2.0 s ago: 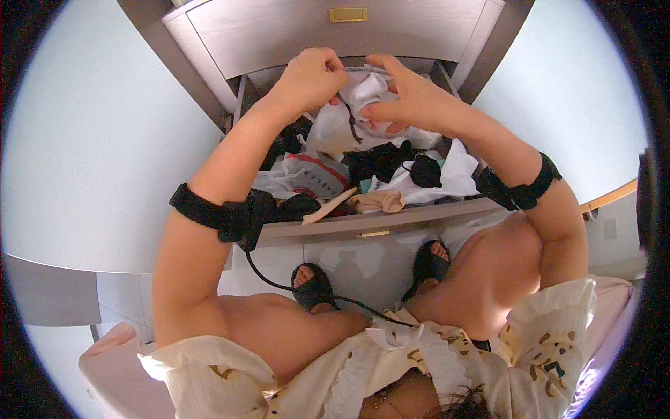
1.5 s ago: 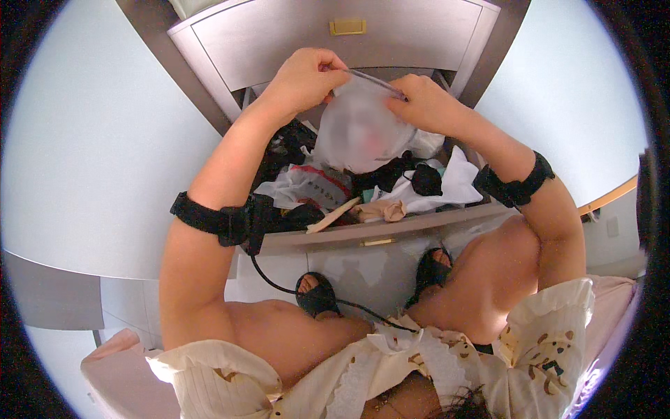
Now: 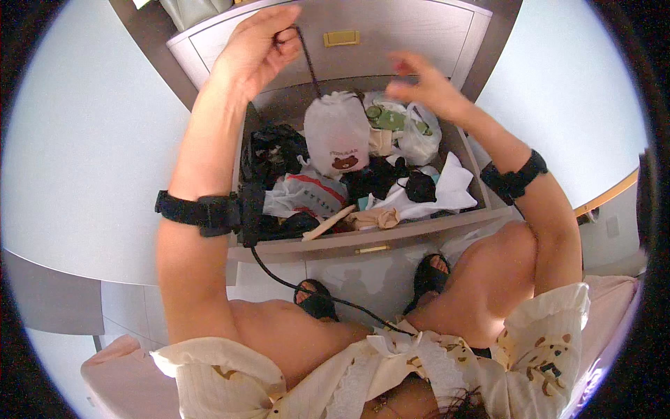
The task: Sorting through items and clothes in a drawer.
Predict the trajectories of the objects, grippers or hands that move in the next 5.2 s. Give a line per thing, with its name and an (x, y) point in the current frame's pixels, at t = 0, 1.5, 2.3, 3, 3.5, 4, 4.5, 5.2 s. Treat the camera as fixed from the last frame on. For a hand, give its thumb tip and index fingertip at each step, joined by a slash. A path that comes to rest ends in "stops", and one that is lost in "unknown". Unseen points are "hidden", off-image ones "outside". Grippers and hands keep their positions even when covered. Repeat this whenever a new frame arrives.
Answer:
white drawstring pouch with bear print: (337, 134) (343, 114) (401, 129) (352, 146) stops
small white and blue packet: hidden hidden (324, 121) (333, 127) (335, 130) (333, 135) (326, 97) (346, 116)
left hand: (289, 6)/(286, 20) (319, 187)/(308, 162) (300, 195)/(302, 178) (298, 180)/(284, 174) (296, 175)/(286, 165) (300, 171)/(289, 163) (302, 127)/(289, 102) (332, 111)/(330, 111)
right hand: (388, 91)/(389, 55) (356, 95)/(360, 80) (429, 124)/(427, 121) (340, 133)/(332, 127) (341, 126)/(343, 122) (338, 142)/(327, 131) (333, 108)/(330, 90) (362, 116)/(358, 109)

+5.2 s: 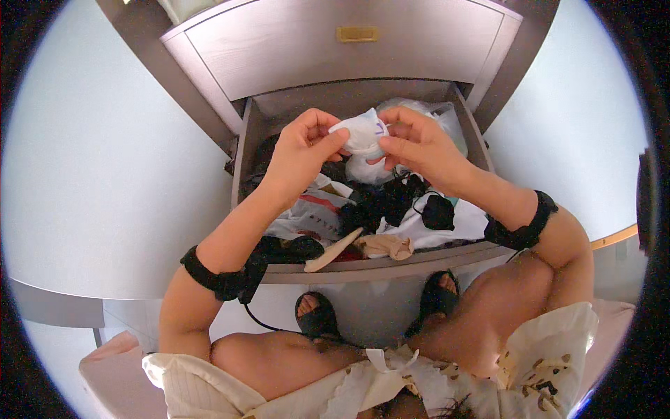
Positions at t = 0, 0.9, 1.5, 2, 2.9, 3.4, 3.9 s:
small white and blue packet: (361, 133) (332, 141) stops
black plastic bag: (264, 157) (264, 157) (298, 153) (296, 147) (276, 150) (274, 156) (272, 150)
frosted zip bag with red logo: (314, 215) (314, 215) (314, 215) (314, 215) (303, 231) (331, 230) (327, 223)
left hand: (345, 130)/(343, 129) (329, 140)/(319, 110) (284, 190)/(279, 182) (257, 138)/(254, 138) (239, 114)/(242, 114) (236, 118)/(240, 118) (242, 115)/(246, 118)
right hand: (381, 138)/(375, 127) (377, 221)/(372, 212) (335, 173)/(333, 157) (337, 141)/(340, 139) (327, 226)/(299, 218) (365, 244)/(357, 229) (321, 208)/(305, 185)

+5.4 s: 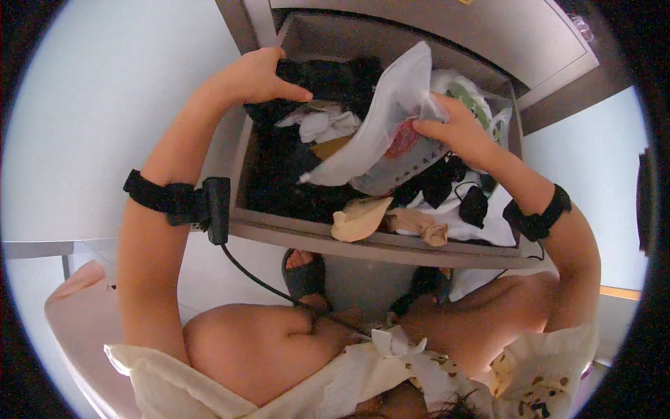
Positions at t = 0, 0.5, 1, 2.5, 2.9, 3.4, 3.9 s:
black plastic bag: (314, 84) (314, 82) (281, 79) stops
frosted zip bag with red logo: (385, 131) (424, 86) (424, 63) (427, 81) (415, 118) (419, 124) (410, 149)
left hand: (302, 95)/(284, 63) (316, 86)/(291, 49) (351, 66)/(327, 34) (372, 82)/(362, 65) (372, 100)/(362, 93) (354, 96)/(339, 91) (401, 109)/(392, 102)
right hand: (416, 127)/(409, 112) (475, 80)/(461, 80) (481, 68)/(463, 68) (473, 79)/(467, 63) (471, 93)/(489, 65) (494, 103)/(493, 95) (417, 117)/(427, 114)

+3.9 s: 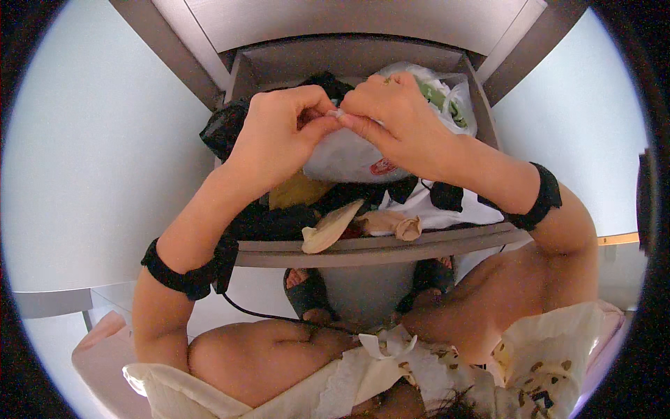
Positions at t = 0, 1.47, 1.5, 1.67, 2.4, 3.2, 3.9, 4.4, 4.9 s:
frosted zip bag with red logo: (351, 157) (383, 161) (382, 163) (380, 165) (396, 167) (396, 150) (378, 173) (377, 171) (382, 194)
left hand: (332, 123)/(323, 119) (303, 156)/(297, 155) (312, 162)/(306, 159) (357, 174)/(350, 162) (403, 145)/(389, 133) (363, 170)/(357, 161) (379, 148)/(373, 141) (358, 131)/(351, 126) (384, 150)/(379, 143)
right hand: (348, 127)/(359, 121) (431, 132)/(437, 125) (430, 135)/(436, 128) (424, 140)/(429, 132) (414, 143)/(420, 137) (444, 114)/(445, 110) (419, 172)/(401, 152) (445, 214)/(442, 206) (419, 179)/(417, 175)

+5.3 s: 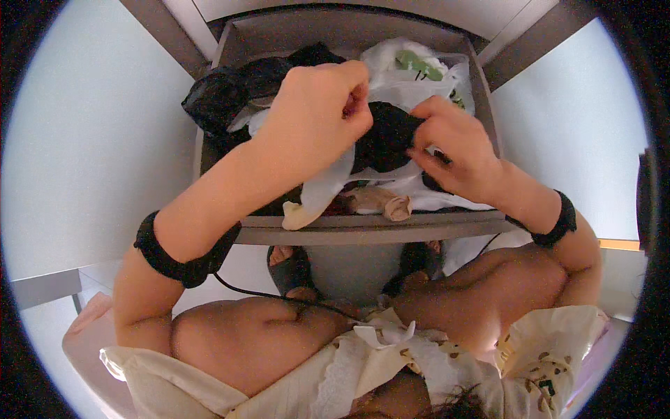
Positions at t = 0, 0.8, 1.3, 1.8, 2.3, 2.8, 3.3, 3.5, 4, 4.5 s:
frosted zip bag with red logo: (340, 168) (393, 136) (391, 132) (376, 168) stops
black sock: (387, 134) (487, 108) (495, 98) (467, 14) outside outside outside outside (450, 39) (304, 12)
black sock: hidden hidden hidden hidden (487, 77) (500, 64) (503, 39) (504, 45) (496, 60) (444, 12)
left hand: (364, 104)/(356, 97) (388, 98)/(379, 91) (384, 104)/(376, 97) (477, 31)/(433, 27) outside outside outside outside (478, 34)/(445, 30) outside
right hand: (417, 151)/(419, 138) (519, 77)/(512, 32) (529, 62)/(517, 29) (526, 51)/(494, 26) (514, 70)/(491, 26) (534, 44)/(518, 20) (536, 46)/(512, 28) (538, 51)/(523, 25) (503, 29)/(499, 11) (513, 55)/(500, 47)

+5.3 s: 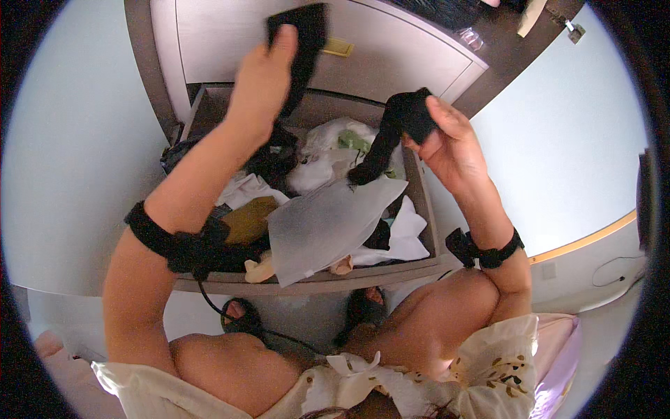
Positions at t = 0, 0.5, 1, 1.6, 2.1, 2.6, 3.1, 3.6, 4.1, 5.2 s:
frosted zip bag with red logo: (330, 225) (330, 225) (330, 225) (330, 226) (337, 213) (343, 236) (337, 234) (340, 221) (340, 197) (372, 208)
black sock: (296, 61) (363, 97) (310, 117) (334, 208) (304, 187) (335, 200) (308, 197) (309, 199) (306, 175) (298, 70)
black sock: (398, 126) (399, 108) hidden hidden hidden hidden hidden hidden hidden hidden
bundle of black hosiery: hidden hidden hidden hidden (338, 204) (323, 215) (311, 224) (342, 192) (387, 145) (398, 33)
left hand: (289, 30)/(292, 53) (356, 65)/(370, 97) (309, 55)/(313, 62) (330, 225)/(316, 204) (292, 193)/(290, 174) (328, 217)/(319, 204) (309, 211)/(299, 189) (308, 210)/(299, 194) (307, 189)/(297, 172) outside
right hand: (435, 96)/(415, 96) (431, 89)/(417, 90) (398, 172)/(386, 180) (362, 231)/(350, 222) (378, 249)/(371, 244) (332, 234)/(331, 230) (316, 231)/(313, 215) (304, 237)/(304, 229) (400, 141)/(401, 131) (429, 82)/(427, 53)

